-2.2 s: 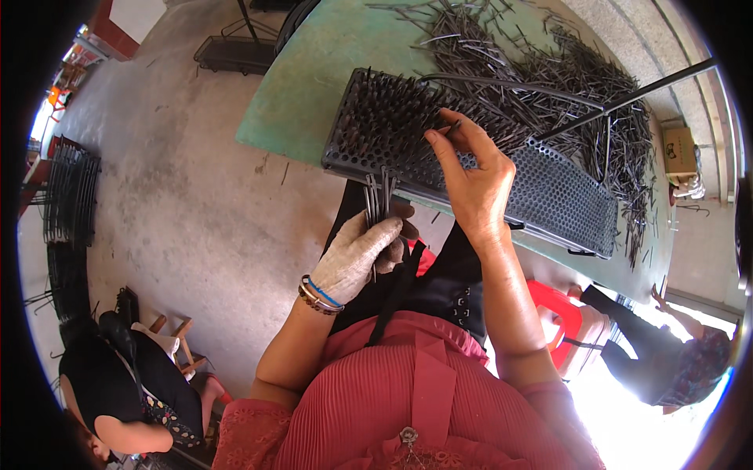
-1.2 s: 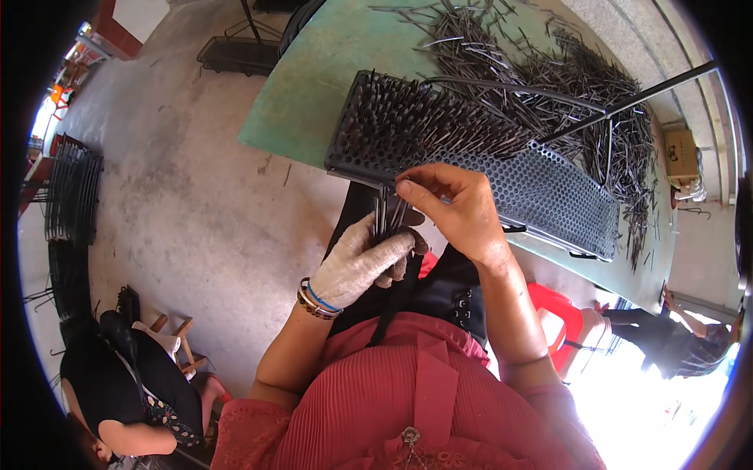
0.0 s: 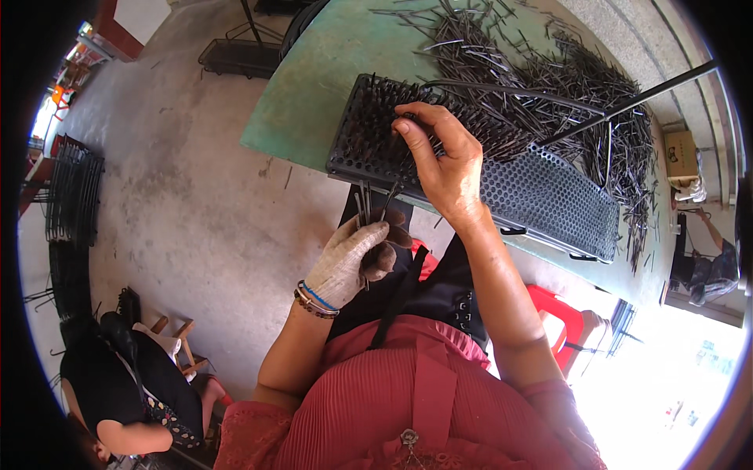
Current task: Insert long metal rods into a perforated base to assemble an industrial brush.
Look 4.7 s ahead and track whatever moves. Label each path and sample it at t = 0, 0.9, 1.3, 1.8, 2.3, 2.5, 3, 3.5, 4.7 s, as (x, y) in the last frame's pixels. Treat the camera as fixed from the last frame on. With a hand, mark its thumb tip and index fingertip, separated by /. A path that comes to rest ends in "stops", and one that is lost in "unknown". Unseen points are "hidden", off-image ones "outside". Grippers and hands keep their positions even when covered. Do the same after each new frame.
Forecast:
small bundle of dark metal rods: (370, 217) (369, 217) (366, 212) (381, 213) (377, 202) (381, 204) (373, 209) stops
right hand: (400, 125)/(402, 109) (387, 146)/(388, 128) (389, 148)/(395, 127) (396, 199)/(400, 187) (435, 159)/(434, 148) (439, 138)/(443, 125) (419, 148)/(425, 131) (407, 158)/(407, 137) (410, 158)/(410, 148)

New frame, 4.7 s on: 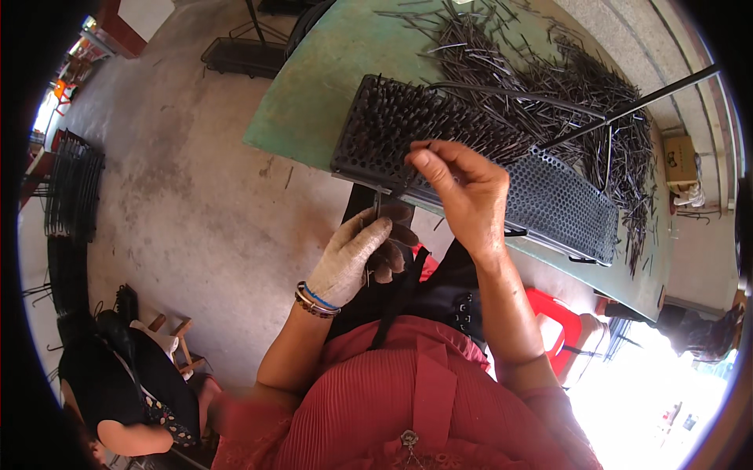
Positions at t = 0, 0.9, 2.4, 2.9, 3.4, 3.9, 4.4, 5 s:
small bundle of dark metal rods: (378, 211) (377, 212) (412, 216) (413, 214) (415, 212) (401, 224) (489, 148) hidden
left hand: (389, 219)/(405, 216) (380, 226)/(398, 220) (416, 230)/(436, 217) unknown
right hand: (415, 159)/(414, 149) (384, 152)/(386, 139) (457, 148)/(462, 130) (444, 152)/(442, 128) (455, 152)/(455, 135) (427, 267)/(405, 250) (492, 160)/(496, 141) (460, 164)/(466, 143)

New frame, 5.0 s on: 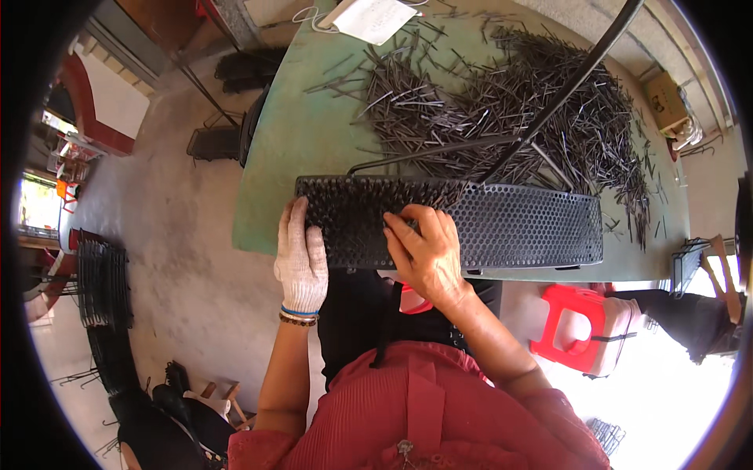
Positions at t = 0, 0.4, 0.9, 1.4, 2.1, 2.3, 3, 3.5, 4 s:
black perforated base with metal handle: (452, 223) (453, 226) (448, 220) (439, 222) (462, 237) stops
thick bundle of dark metal rods: hidden hidden hidden hidden hidden hidden (407, 101) (391, 102) (383, 110)
left hand: (308, 230)/(303, 199) (311, 230)/(289, 202) (320, 226)/(299, 199) (322, 225)/(300, 199) (361, 150)/(388, 91) (386, 151)/(432, 104) (395, 141)/(416, 114) (391, 151)/(389, 99) (376, 127)/(366, 109)
right hand: (392, 235)/(389, 218) (392, 236)/(393, 215) (399, 228)/(391, 212) (394, 226)/(387, 215) (555, 252)/(557, 241) (553, 259)/(556, 250) (549, 247)/(552, 237) (544, 247)/(548, 238) (543, 248)/(546, 240)

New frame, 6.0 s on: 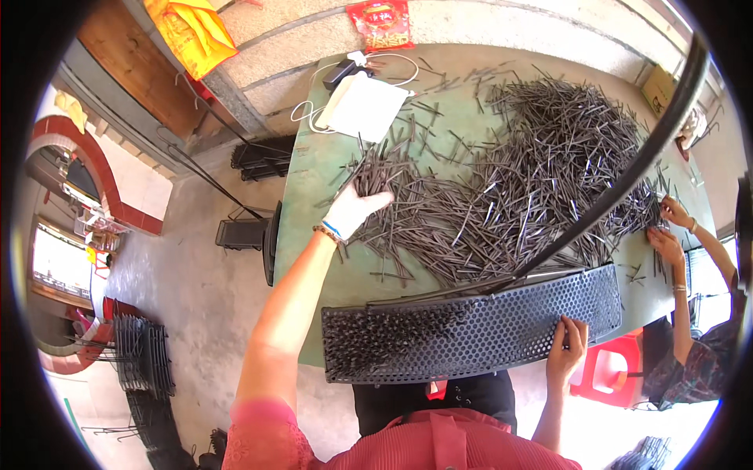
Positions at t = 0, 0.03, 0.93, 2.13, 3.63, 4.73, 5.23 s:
thick bundle of dark metal rods: (372, 179) (374, 179) (399, 196) (458, 406) (451, 385) (454, 390) (449, 385)
left hand: (388, 191)/(383, 178) (391, 194)/(386, 181) (417, 198)/(415, 192) (472, 420)/(477, 405) (463, 389)/(474, 382) (464, 402)/(476, 387) (459, 394)/(471, 384)
right hand: (563, 327)/(564, 319) (562, 328)/(563, 319) (556, 328)/(559, 321) (480, 366)/(465, 342) (475, 315)/(475, 301) (476, 353)/(466, 347) (486, 345)/(480, 337)

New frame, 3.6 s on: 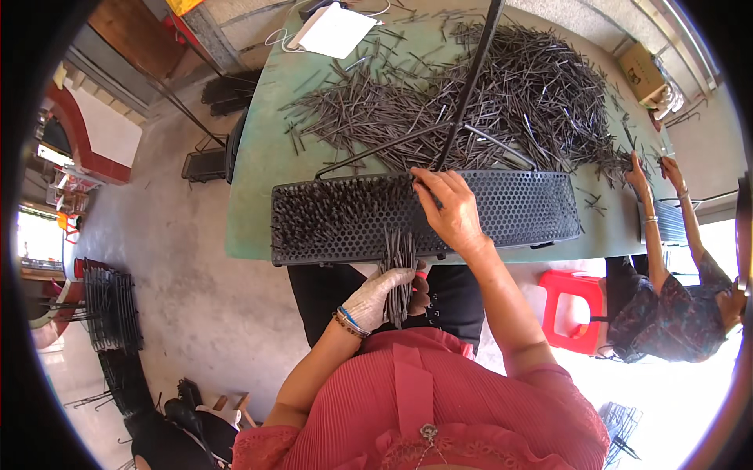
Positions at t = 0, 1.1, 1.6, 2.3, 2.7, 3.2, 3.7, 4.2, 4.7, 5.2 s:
thick bundle of dark metal rods: (399, 270) (401, 271) (396, 267) (399, 270) (399, 268) (398, 272) (404, 262) (414, 267) stops
left hand: (411, 272)/(424, 270) (412, 282)/(425, 274) (407, 275)/(420, 270) (409, 274)/(420, 273) (409, 275)/(417, 275) (411, 276)/(417, 276) (418, 282)/(416, 272) (429, 289)/(424, 277) (431, 285)/(425, 276) (423, 275)/(427, 275)
right hand: (420, 186)/(418, 169) (423, 228)/(414, 228) (433, 220)/(427, 215) (411, 178)/(415, 168) (408, 192)/(412, 178) (411, 193)/(411, 181) (413, 221)/(416, 208) (427, 224)/(421, 221) (446, 212)/(441, 205) (465, 168)/(462, 162)

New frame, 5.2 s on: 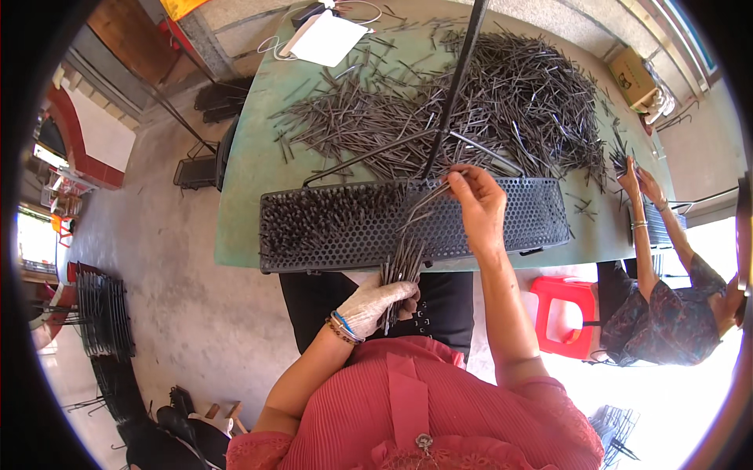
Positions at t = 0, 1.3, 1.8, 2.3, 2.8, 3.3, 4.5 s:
thick bundle of dark metal rods: (400, 277) (394, 273) (381, 279) (370, 275) (369, 261) (383, 272) (388, 276)
left hand: (411, 283)/(415, 283) (408, 284)/(411, 283) (392, 289)/(397, 291) (382, 287)/(389, 287) (383, 269)/(389, 274) (398, 283)/(399, 284) (403, 287)/(407, 283)
right hand: (453, 175)/(449, 169) (418, 187)/(415, 176) (416, 236)/(411, 216) (432, 229)/(418, 216) (439, 260)/(426, 250) (426, 261)/(414, 250) (423, 184)/(428, 174)

